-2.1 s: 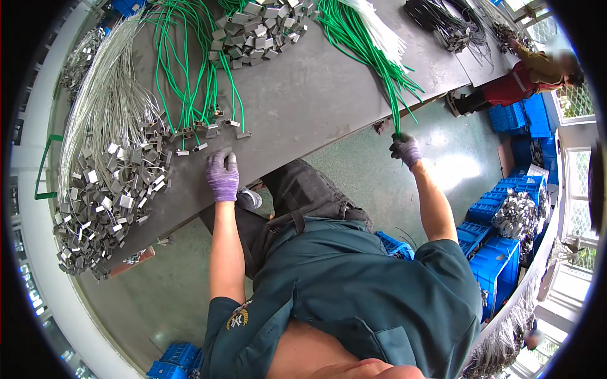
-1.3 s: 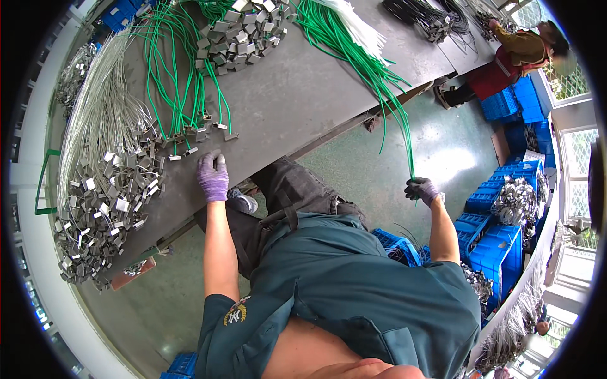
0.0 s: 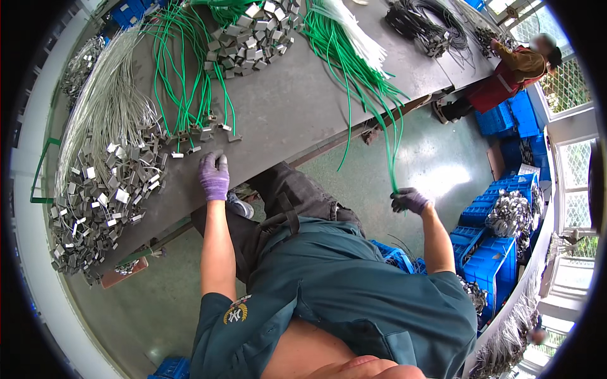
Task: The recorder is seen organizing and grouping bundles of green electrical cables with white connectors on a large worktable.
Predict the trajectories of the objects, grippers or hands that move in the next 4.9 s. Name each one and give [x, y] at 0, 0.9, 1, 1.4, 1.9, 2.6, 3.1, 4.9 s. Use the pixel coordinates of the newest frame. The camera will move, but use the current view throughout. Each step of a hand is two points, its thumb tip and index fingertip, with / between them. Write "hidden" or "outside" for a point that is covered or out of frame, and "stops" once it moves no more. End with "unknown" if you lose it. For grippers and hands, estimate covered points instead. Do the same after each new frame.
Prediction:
bunch of green sleeving tubes: [384, 118] [364, 123] [362, 123] [364, 124] [362, 124] [365, 122] [370, 127] [427, 135]
right hand: [394, 196]/[392, 198] [376, 208]/[374, 209] [376, 209]/[374, 209] [376, 208]/[374, 209] [375, 207]/[374, 209] [379, 207]/[377, 208] [382, 209]/[379, 210] [522, 236]/[524, 236]

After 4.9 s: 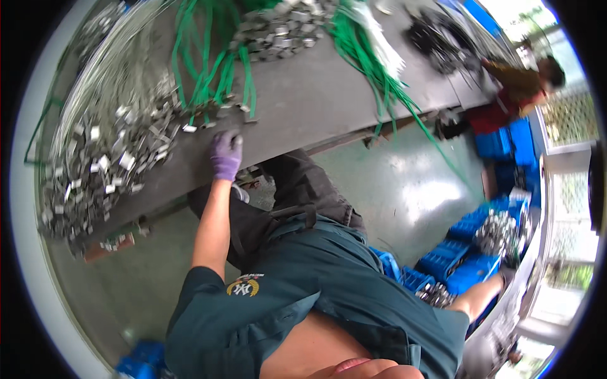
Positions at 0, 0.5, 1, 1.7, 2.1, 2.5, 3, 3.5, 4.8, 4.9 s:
bunch of green sleeving tubes: [436, 147] [357, 86] [201, 24] [213, 31] [211, 39] [217, 40] [213, 44] [208, 30] [177, 64] [178, 59]
silver wires with metal end caps: hidden hidden hidden hidden hidden [155, 94] [161, 80] [166, 107] [194, 190] [189, 188]
left hand: [239, 140]/[237, 135] [243, 145]/[240, 141] [251, 141]/[247, 136] [239, 162]/[234, 156] [173, 103]/[165, 99] [167, 104]/[164, 106] [173, 81]/[177, 86] [182, 130]/[185, 127] [264, 341]/[263, 342] [257, 324]/[254, 325]

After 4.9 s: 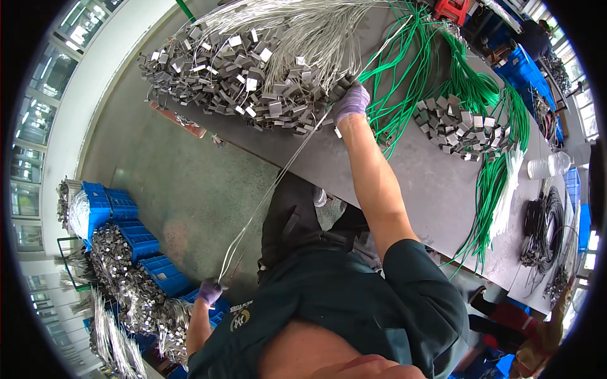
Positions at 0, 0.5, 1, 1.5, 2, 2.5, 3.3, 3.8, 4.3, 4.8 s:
bunch of green sleeving tubes: [384, 64] [407, 48] [402, 61] [409, 61] [418, 66] [431, 81] [426, 75] [417, 73] [408, 73] [389, 66]
silver wires with metal end caps: [292, 161] [319, 156] [317, 150] [316, 158] [303, 153] [322, 164] stops
left hand: [224, 285]/[220, 283] [245, 255]/[249, 254] [267, 215]/[268, 218] [265, 221]/[265, 224] [261, 222]/[262, 225] [270, 223]/[271, 226] [270, 224]/[270, 228] [270, 225]/[271, 228] [272, 223]/[273, 227] [281, 217]/[282, 221]
right hand: [350, 75]/[346, 73] [390, 63]/[386, 67] [374, 78]/[369, 77] [390, 65]/[383, 66] [391, 80]/[391, 84] [417, 119]/[412, 120] [406, 93]/[400, 93] [398, 93]/[392, 94] [384, 103]/[378, 104] [371, 104]/[370, 109]

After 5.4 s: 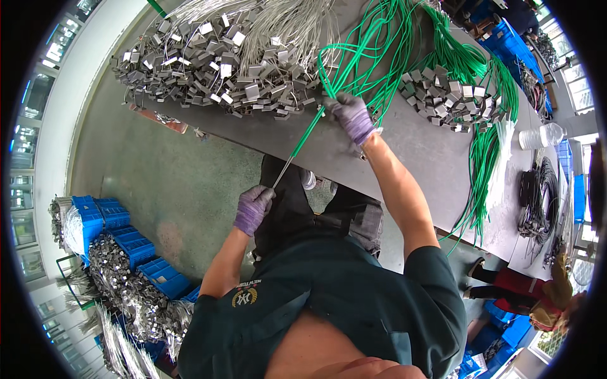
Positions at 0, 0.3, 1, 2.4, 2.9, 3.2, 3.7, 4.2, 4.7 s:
bunch of green sleeving tubes: [337, 47] [341, 41] [327, 68] [336, 23] [328, 32] [340, 33] [334, 35] [334, 42] [343, 47]
silver wires with metal end caps: [294, 154] [295, 146] [277, 159] [269, 145] [294, 145] [308, 143] [309, 151] [303, 157] [296, 148]
left hand: [272, 191]/[272, 199] [266, 196]/[269, 199] [262, 194]/[266, 196] [255, 184]/[259, 189] [286, 174]/[287, 180] [296, 175]/[298, 180] [295, 186]/[298, 189] [294, 177]/[298, 179] [285, 153]/[296, 155]
right hand: [325, 102]/[326, 108] [326, 90]/[330, 99] [293, 123]/[297, 128] [306, 69]/[305, 71] [326, 85]/[323, 84] [344, 56]/[344, 60] [341, 81]/[343, 87] [331, 95]/[338, 104] [328, 113]/[327, 116]

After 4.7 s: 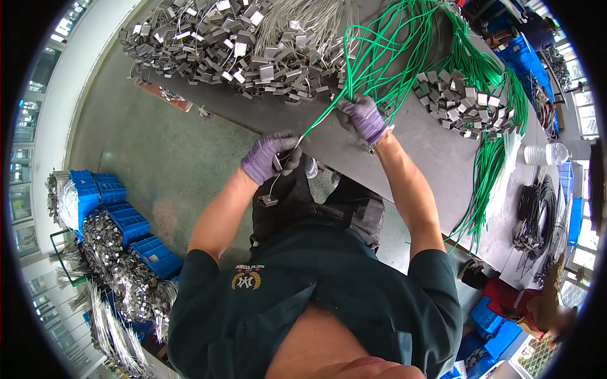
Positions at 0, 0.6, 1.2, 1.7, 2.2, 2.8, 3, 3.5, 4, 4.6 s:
bunch of green sleeving tubes: [363, 38] [362, 44] [354, 42] [348, 51] [360, 46] [356, 40] [359, 38] [360, 43] [357, 45] [365, 41]
silver wires with metal end caps: [305, 135] [305, 134] [309, 129] [297, 110] [322, 104] [326, 104] [325, 102] [339, 102] [349, 91] [362, 80]
left hand: [293, 139]/[304, 141] [294, 142]/[299, 139] [297, 147]/[294, 148] [283, 124]/[285, 129] [308, 125]/[306, 127] [316, 125]/[317, 122] [310, 113]/[312, 113] [321, 110]/[325, 106] [337, 87]/[337, 92] [356, 96]/[356, 99]
right hand: [341, 102]/[339, 106] [333, 105]/[335, 112] [347, 87]/[346, 94] [321, 106]/[319, 115] [389, 83]/[397, 89] [343, 84]/[338, 89] [345, 81]/[338, 86] [345, 91]/[341, 94] [357, 93]/[361, 96] [381, 84]/[374, 90]

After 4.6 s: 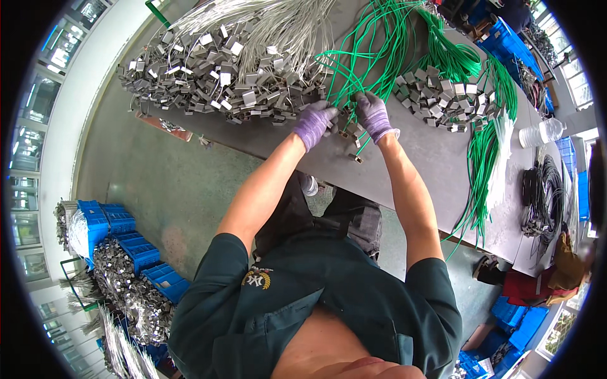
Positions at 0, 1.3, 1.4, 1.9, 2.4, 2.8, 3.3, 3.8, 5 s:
bunch of green sleeving tubes: [337, 55] [345, 80] [342, 76] [346, 75] [369, 48] [327, 32] [326, 30] [324, 34] [333, 42]
silver wires with metal end caps: hidden [312, 54] [313, 51] [317, 59] [311, 62] [286, 119] [268, 170] [268, 164] [279, 169]
left hand: [336, 109]/[337, 112] [316, 73]/[312, 72] [320, 64]/[314, 64] [318, 70]/[322, 73] [315, 82]/[320, 84] [278, 165]/[287, 160] [217, 273]/[221, 273] [231, 250]/[231, 250] [245, 241]/[247, 242]
right hand: [358, 94]/[354, 101] [398, 123]/[400, 121] [397, 122]/[398, 120] [399, 124]/[402, 121] [396, 101]/[388, 104] [311, 81]/[310, 82] [310, 81]/[306, 79] [306, 88]/[302, 90] [322, 79]/[314, 82]

